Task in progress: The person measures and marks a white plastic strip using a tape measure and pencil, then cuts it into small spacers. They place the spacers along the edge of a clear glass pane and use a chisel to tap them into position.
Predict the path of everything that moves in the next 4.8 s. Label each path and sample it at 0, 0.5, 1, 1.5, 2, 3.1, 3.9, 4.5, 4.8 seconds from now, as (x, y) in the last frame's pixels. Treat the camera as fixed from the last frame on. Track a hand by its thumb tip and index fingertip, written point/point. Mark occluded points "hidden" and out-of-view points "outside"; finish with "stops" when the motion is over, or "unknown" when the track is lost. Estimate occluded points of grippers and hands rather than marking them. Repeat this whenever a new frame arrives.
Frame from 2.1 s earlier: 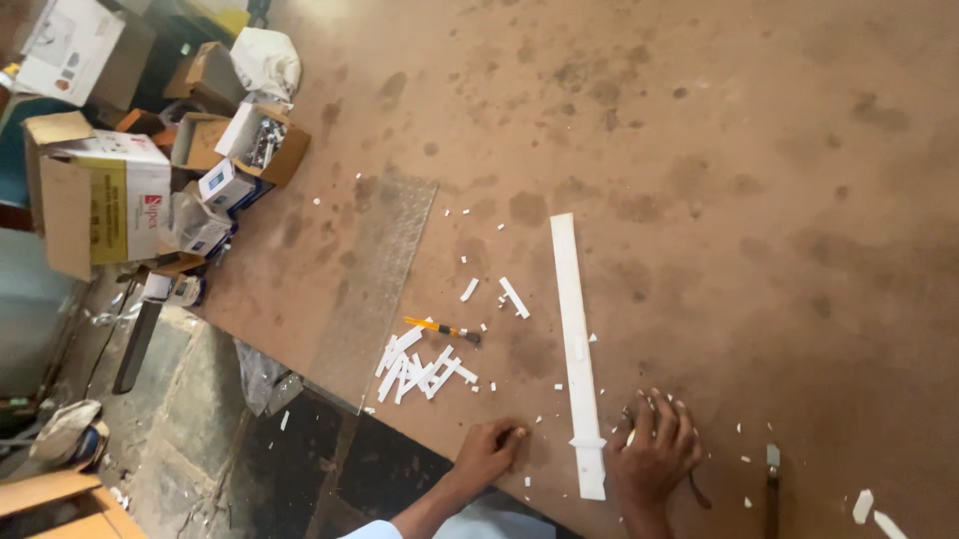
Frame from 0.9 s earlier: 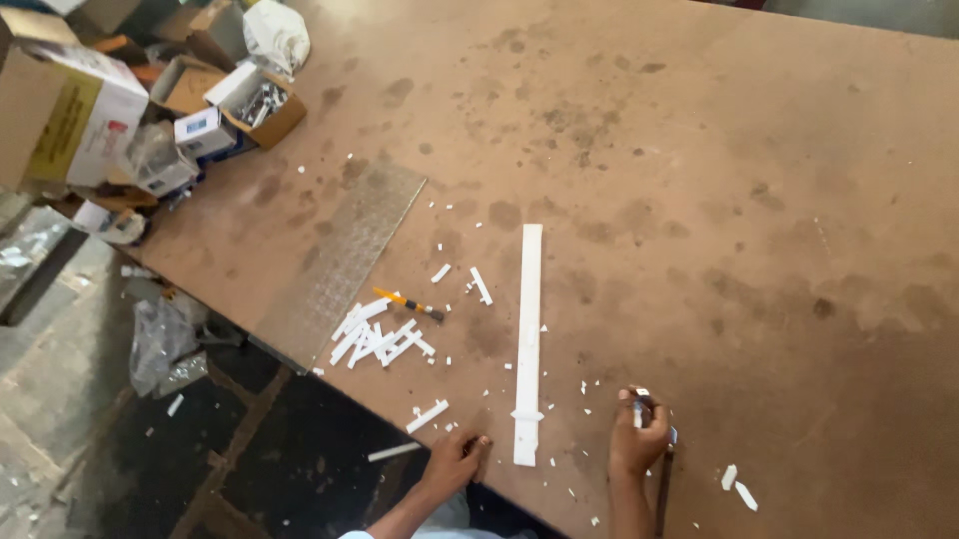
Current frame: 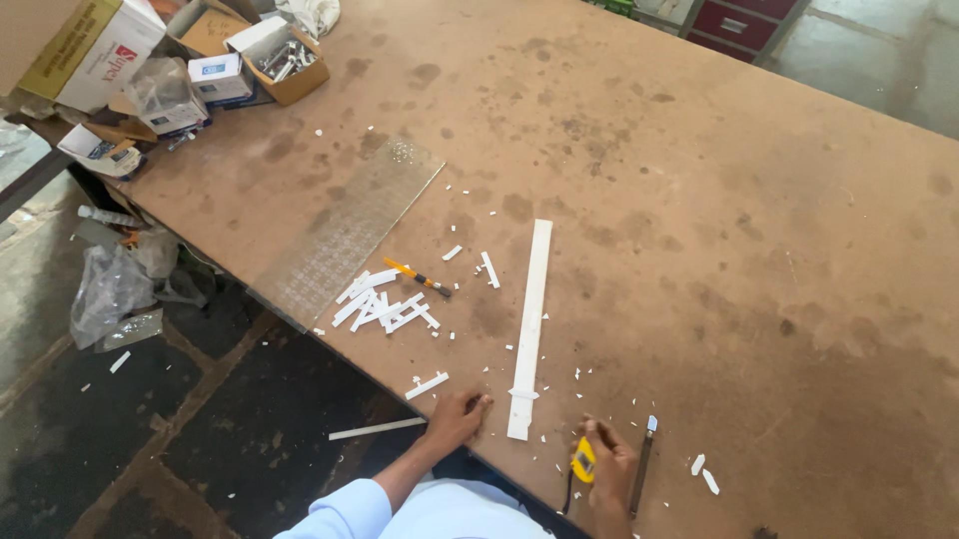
yellow and white tape measure: (584, 460) (534, 434) (506, 449) (504, 474) (531, 525) outside outside outside outside
left hand: (488, 400)/(485, 410) (524, 406)/(522, 401) (497, 430)/(506, 419) (475, 433)/(480, 431) (478, 439)/(483, 435) (554, 448)/(559, 443) (608, 458)/(611, 453) (630, 421)/(639, 418) (612, 409)/(617, 405)
right hand: (590, 425)/(585, 418) (516, 425)/(522, 408) (486, 431)/(489, 408) (481, 457)/(495, 442) (511, 506)/(527, 505) (584, 533)/(594, 534) outside stops

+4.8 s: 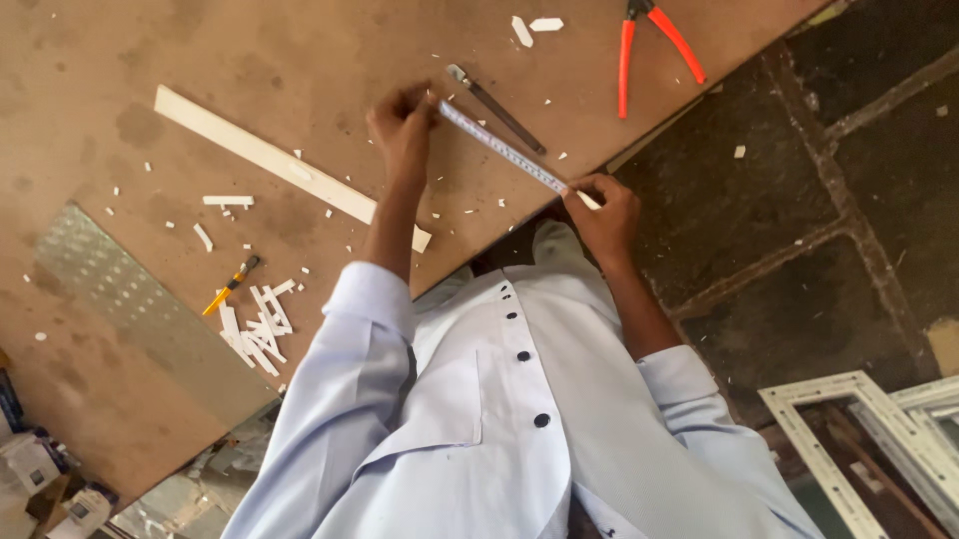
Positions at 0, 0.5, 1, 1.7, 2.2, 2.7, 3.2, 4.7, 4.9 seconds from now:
yellow and white tape measure: (589, 199) (564, 203) (522, 220) (469, 176) (470, 186) stops
short white plastic strip with peg: (352, 310) (352, 310) (352, 310) (352, 310) (363, 287) (366, 277) (350, 263) (324, 274) (298, 295)
dark metal cutter with silver tip: (498, 109) (498, 109) (498, 109) (498, 109) (480, 111) (497, 82) (505, 82) (475, 111) (475, 111)
left hand: (430, 93)/(429, 82) (453, 210)/(452, 200) (511, 220)/(513, 213) (385, 255)/(366, 255) (383, 273)/(361, 274) (384, 267)/(369, 266) (360, 253)/(356, 251) (327, 247)/(334, 246) (316, 263)/(300, 275)
right hand: (568, 190)/(574, 186) (546, 205)/(550, 192) (517, 217)/(519, 201) (482, 166)/(473, 132) (521, 122)/(512, 70) (547, 86)/(556, 47) (552, 69)/(556, 50) (578, 64)/(583, 41) (560, 62)/(562, 41)

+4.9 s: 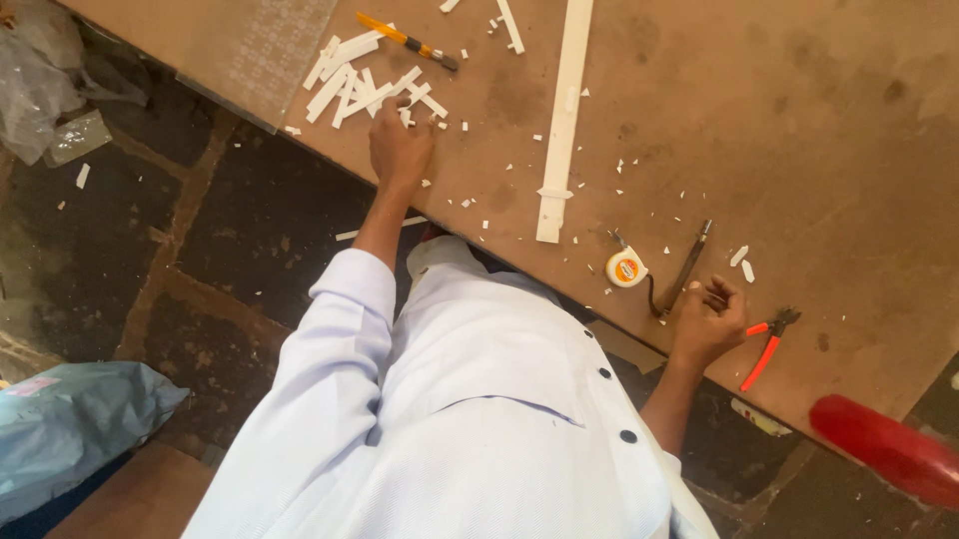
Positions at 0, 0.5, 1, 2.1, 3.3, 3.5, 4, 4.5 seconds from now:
short white plastic strip with peg: (405, 115) (423, 99) (457, 116) (562, 209) (576, 197) (577, 205) (560, 202) (570, 222)
short flat white plastic strip: (366, 102) (423, 111) (489, 120) (613, 245) (597, 252) (594, 249) (577, 245) (571, 244)
left hand: (430, 118)/(406, 102) (423, 111)/(418, 98) (496, 112)/(492, 92) (555, 226)/(619, 226) (583, 161)/(650, 214) (586, 172)/(652, 220) (578, 161)/(641, 215) (587, 197)/(637, 238)
right hand: (698, 285)/(714, 281) (655, 290)/(672, 283) (631, 233)/(651, 220) (615, 247)/(631, 237) (607, 267)/(627, 267) (607, 265)/(627, 269) (594, 254)/(617, 250) (591, 251)/(608, 246)

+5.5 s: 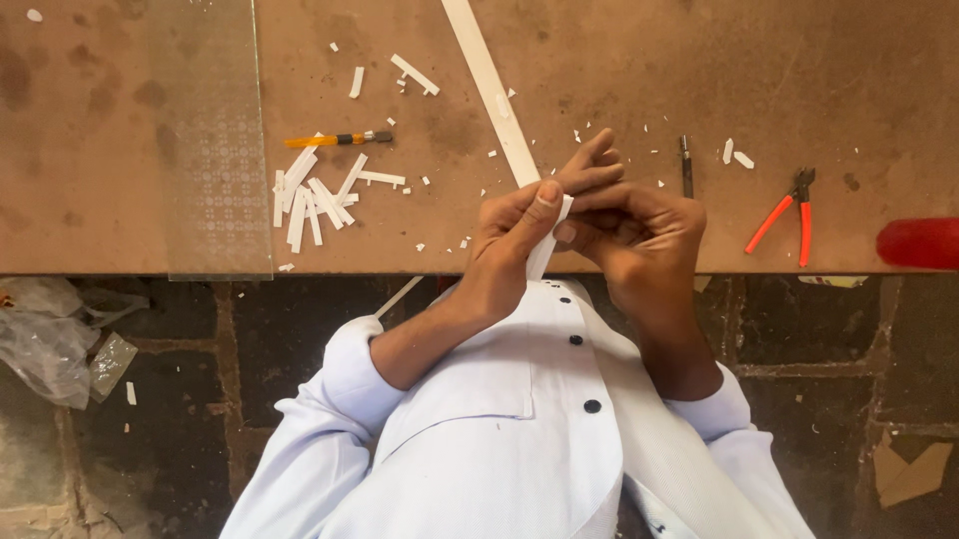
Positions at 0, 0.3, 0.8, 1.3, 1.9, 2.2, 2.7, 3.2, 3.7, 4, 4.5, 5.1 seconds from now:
short white plastic strip with peg: (542, 240) (536, 224) (529, 215) (519, 211) (513, 210) (508, 211) (509, 201) (522, 198) (588, 229) (622, 225) (590, 231) (536, 250)
short flat white plastic strip: (550, 237) (541, 226) (535, 216) (522, 212) (516, 213) (509, 216) (509, 211) (534, 208) (628, 241) (681, 235) (648, 234) (580, 251)
left hand: (547, 186)/(608, 171) (531, 168)/(587, 154) (514, 157)/(576, 166) (498, 149)/(547, 157) (494, 148)/(533, 162) (490, 152)/(528, 168) (493, 139)/(524, 171) (486, 155)/(556, 175) (577, 238)/(589, 197) (619, 240)/(623, 179) (580, 237)/(585, 193) (509, 242)/(504, 221)
right hand: (566, 222)/(571, 204) (555, 204)/(559, 184) (542, 191)/(558, 187) (539, 212)/(547, 173) (516, 267)/(525, 220) (516, 264)/(520, 227) (523, 254)/(519, 236) (535, 240)/(546, 197) (612, 230)/(622, 227) (636, 234)/(654, 231) (606, 253)/(624, 244) (580, 253)/(583, 246)

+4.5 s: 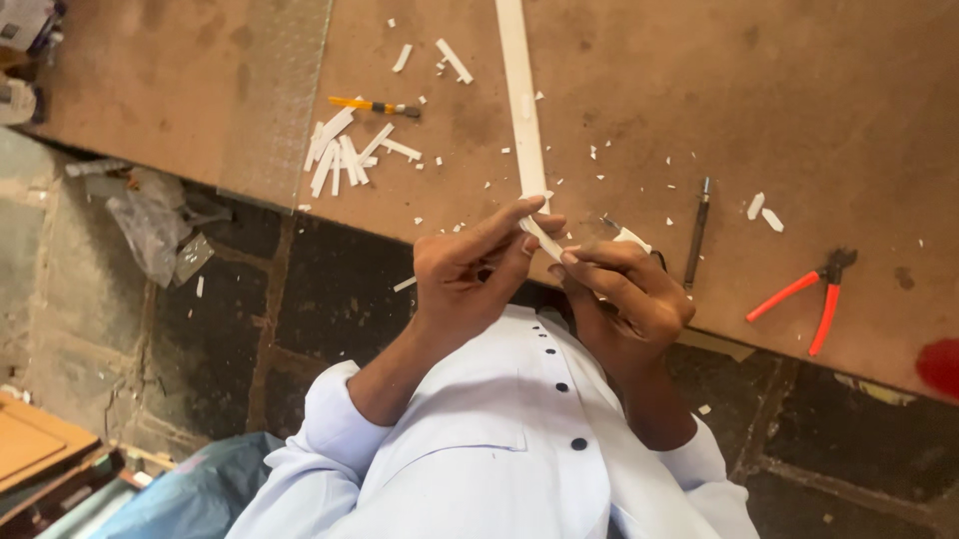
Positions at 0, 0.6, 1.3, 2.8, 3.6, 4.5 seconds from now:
short white plastic strip with peg: (539, 237) (507, 247) (258, 271) (190, 158) (179, 185) (182, 164)
short flat white plastic strip: (545, 243) (531, 255) (608, 226) (567, 191) stops
clear patterned glass pane: (277, 82) (277, 82) (277, 82) (277, 82) (277, 82) (277, 60)
left hand: (529, 240)/(537, 198) (482, 232)/(486, 212) (243, 252)/(251, 240) (175, 140)/(180, 137) (170, 166)/(177, 164) (173, 141)/(186, 139)
right hand: (557, 264)/(569, 259) (559, 265)/(564, 258) (637, 241)/(655, 229) (407, 140)/(420, 121) (402, 226)/(445, 228) (372, 209)/(380, 202)

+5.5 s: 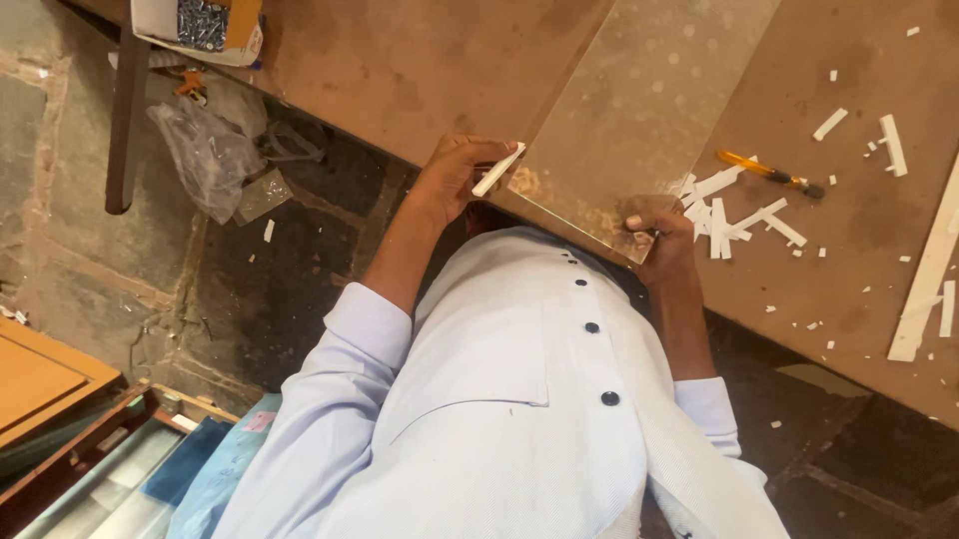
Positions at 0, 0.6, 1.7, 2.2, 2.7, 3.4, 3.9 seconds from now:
short white plastic strip with peg: (498, 169) (514, 156) (521, 164) (519, 165) (521, 162) (529, 166) (534, 167)
clear patterned glass pane: (647, 90) (652, 94) (653, 93) (655, 93) (653, 91) (658, 98) (655, 108)
left hand: (509, 146)/(517, 153) (527, 130)/(535, 138) (532, 134)/(538, 136) (535, 135)/(537, 145) (536, 129)/(540, 138) (544, 128)/(537, 147) (550, 128)/(542, 154)

